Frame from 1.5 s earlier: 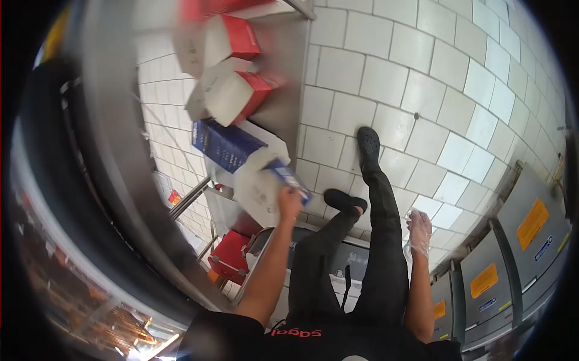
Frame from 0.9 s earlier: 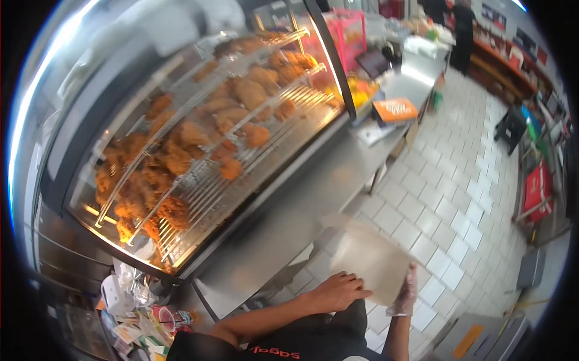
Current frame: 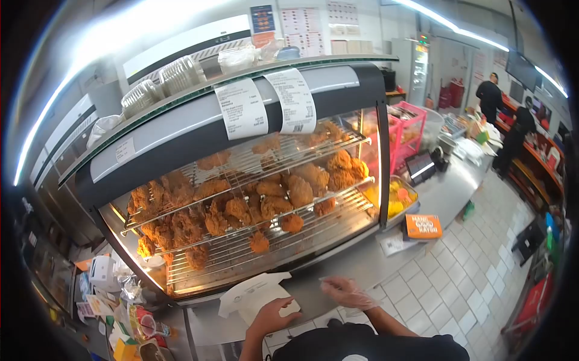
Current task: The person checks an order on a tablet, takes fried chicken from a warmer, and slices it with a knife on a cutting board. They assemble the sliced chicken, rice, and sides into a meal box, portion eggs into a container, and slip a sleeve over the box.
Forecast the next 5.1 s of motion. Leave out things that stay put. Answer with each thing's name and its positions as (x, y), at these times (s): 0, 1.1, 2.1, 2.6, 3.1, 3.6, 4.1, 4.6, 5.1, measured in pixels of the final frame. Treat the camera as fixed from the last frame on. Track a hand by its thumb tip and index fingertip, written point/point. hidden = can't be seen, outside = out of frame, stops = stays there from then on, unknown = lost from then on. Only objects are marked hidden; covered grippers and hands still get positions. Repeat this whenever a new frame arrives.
white-lined paper meal box: (262, 300) (263, 305) (263, 305) (263, 305) (266, 303) (286, 296) (302, 292) (312, 290) (312, 290)
fried chicken cutlet: (265, 144) (265, 144) (265, 144) (265, 144) (265, 144) (265, 144) (265, 144) (210, 158) (294, 144)
sliding glass warmer door: (308, 185) (298, 195) (228, 222) stops
left hand: (300, 314)/(294, 297) (303, 238)/(293, 213) (239, 339)/(233, 338) (244, 338)/(233, 339) (259, 326)/(249, 327) (274, 321)/(268, 320) (285, 317)/(277, 316) (289, 321)/(281, 320) (284, 307)/(272, 301)
right hand: (324, 290)/(324, 283) (337, 215)/(349, 193) (293, 120)/(295, 117) (300, 108)/(301, 104) (316, 102)/(317, 98) (311, 147)/(305, 137) (282, 151)/(281, 135) (234, 150)/(229, 141) (298, 162)/(295, 150)

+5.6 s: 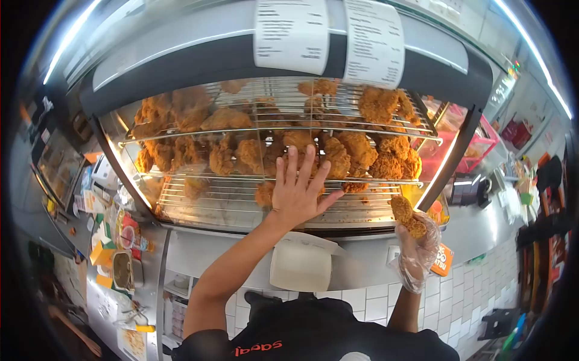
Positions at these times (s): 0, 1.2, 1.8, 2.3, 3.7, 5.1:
fried chicken cutlet: (408, 217) (237, 259) (131, 345) (126, 343) stops
yellow-handled knife: (134, 328) (134, 328) (134, 328) (128, 326) (141, 346) (135, 329)
sliding glass warmer door: (294, 158) (346, 146) stops
left hand: (334, 192)/(321, 157) (197, 285)/(191, 278) (117, 357)/(119, 357) (104, 344)/(104, 345) (106, 335)/(99, 332) (101, 314)/(95, 311)
right hand: (400, 227)/(415, 213) (237, 273)/(241, 255) (124, 344)/(127, 339) (126, 337)/(121, 333) (139, 352)/(137, 349) (135, 336)/(133, 333)

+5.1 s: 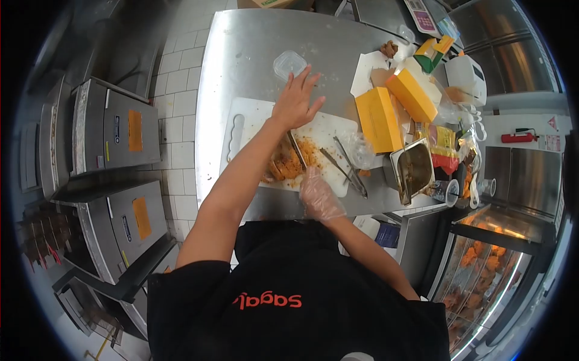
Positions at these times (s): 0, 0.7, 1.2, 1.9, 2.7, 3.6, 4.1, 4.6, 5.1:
white-lined paper meal box: (407, 317) (407, 317) (407, 317) (407, 317) (407, 317) (407, 317) (407, 317) (407, 317) (393, 327)
fried chicken cutlet: (288, 162) (281, 162) (311, 163) (391, 310) (384, 330) stops
yellow-handled knife: (297, 151) (329, 144) stops
wrapped white rice ball: hidden hidden hidden hidden hidden hidden hidden (388, 309) (390, 322)
left hand: (322, 101)/(318, 76) (181, 170)/(160, 164) (221, 189)/(218, 189) (334, 234)/(326, 229) (342, 253)/(333, 246) (259, 221)/(258, 224) (259, 226)/(260, 223) (350, 269)/(345, 261) (391, 328)/(387, 320)
right hand: (309, 183)/(309, 174) (268, 174)/(285, 147) (316, 179)/(321, 168) (395, 317)/(399, 315) (416, 319)/(418, 315) (338, 147)/(343, 144) (345, 163)/(353, 158) (389, 315)/(394, 306) (391, 327)/(387, 329)

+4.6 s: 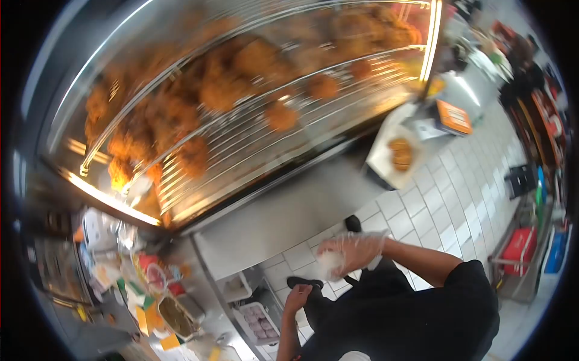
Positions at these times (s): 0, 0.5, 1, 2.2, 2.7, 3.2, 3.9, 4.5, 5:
wrapped white rice ball: (330, 262) (382, 166) stops
long printed order receipt: outside outside outside (412, 7) (431, 23) (463, 19) (468, 34) (464, 52) (421, 75)
left hand: (309, 287)/(305, 287) (387, 178)/(377, 183) (429, 122)/(415, 117) (437, 30)/outside (453, 47)/(428, 3) (474, 37)/(457, 2) (477, 52)/(464, 17) (475, 70)/(457, 33) (439, 87)/(402, 56)
right hand: (333, 273)/(324, 253) (387, 167)/(394, 164) (415, 151)/(415, 149) (430, 89)/(426, 92) (459, 63)/(456, 65) outside outside outside (483, 64)/(478, 61)

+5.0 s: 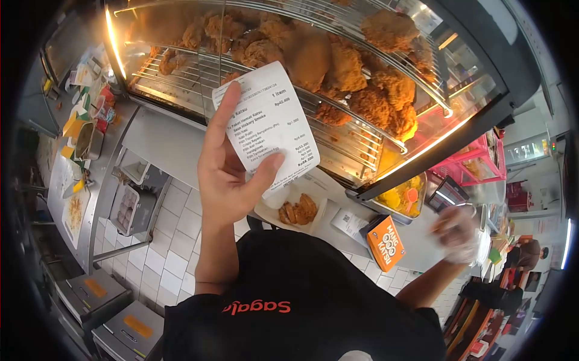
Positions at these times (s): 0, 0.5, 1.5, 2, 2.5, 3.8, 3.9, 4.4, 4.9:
long printed order receipt: (268, 126) (293, 139) (447, 224) (463, 210) (461, 199) (324, 183) (321, 179) (308, 193) (313, 179)
clear packet of brown sauce: (445, 226) (346, 211) hidden hidden hidden hidden hidden hidden hidden
left hand: (279, 157)/(237, 85) (285, 164)/(270, 94) (459, 249)/(470, 209) (478, 233)/(486, 197) (477, 223)/(483, 188) (316, 201)/(330, 169) (314, 184)/(326, 158) (315, 188)/(325, 175) (308, 186)/(313, 162)
right hand: (443, 230)/(444, 222) (341, 217)/(344, 198) (509, 206)/(509, 206) (486, 174)/(485, 173) (487, 171)/(487, 171) (319, 219)/(319, 201) (319, 204)/(317, 192) (302, 206)/(297, 207) (308, 190)/(307, 186)

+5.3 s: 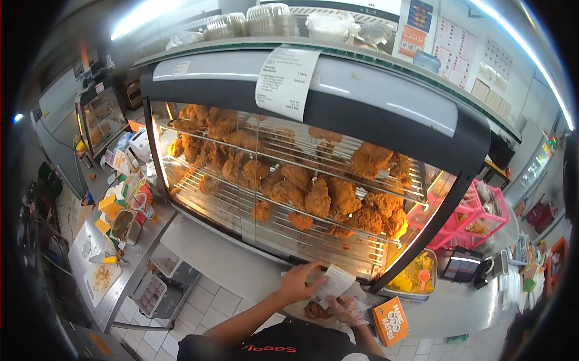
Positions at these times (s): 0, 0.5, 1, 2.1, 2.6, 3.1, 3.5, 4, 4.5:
white-lined paper meal box: (310, 308) (316, 300) (308, 304) (454, 310) stops
long printed order receipt: (333, 284) (341, 289) (335, 297) (488, 297) (494, 291) (496, 291) (502, 290) (511, 283) (511, 283)
left hand: (323, 282)/(318, 263) (294, 292)/(285, 289) (285, 298)/(281, 299) (440, 308)/(434, 310) (463, 303)/(460, 299) (465, 314)/(467, 304) (474, 313)/(477, 301) (487, 302)/(483, 305) (485, 299)/(479, 305)
right hand: (329, 299)/(330, 298) (340, 304)/(353, 297) (333, 310)/(338, 309) (467, 311)/(466, 308) (470, 308)/(464, 315) (476, 313)/(472, 316) (481, 312)/(479, 308) (477, 318)/(474, 313) (495, 317)/(488, 315)

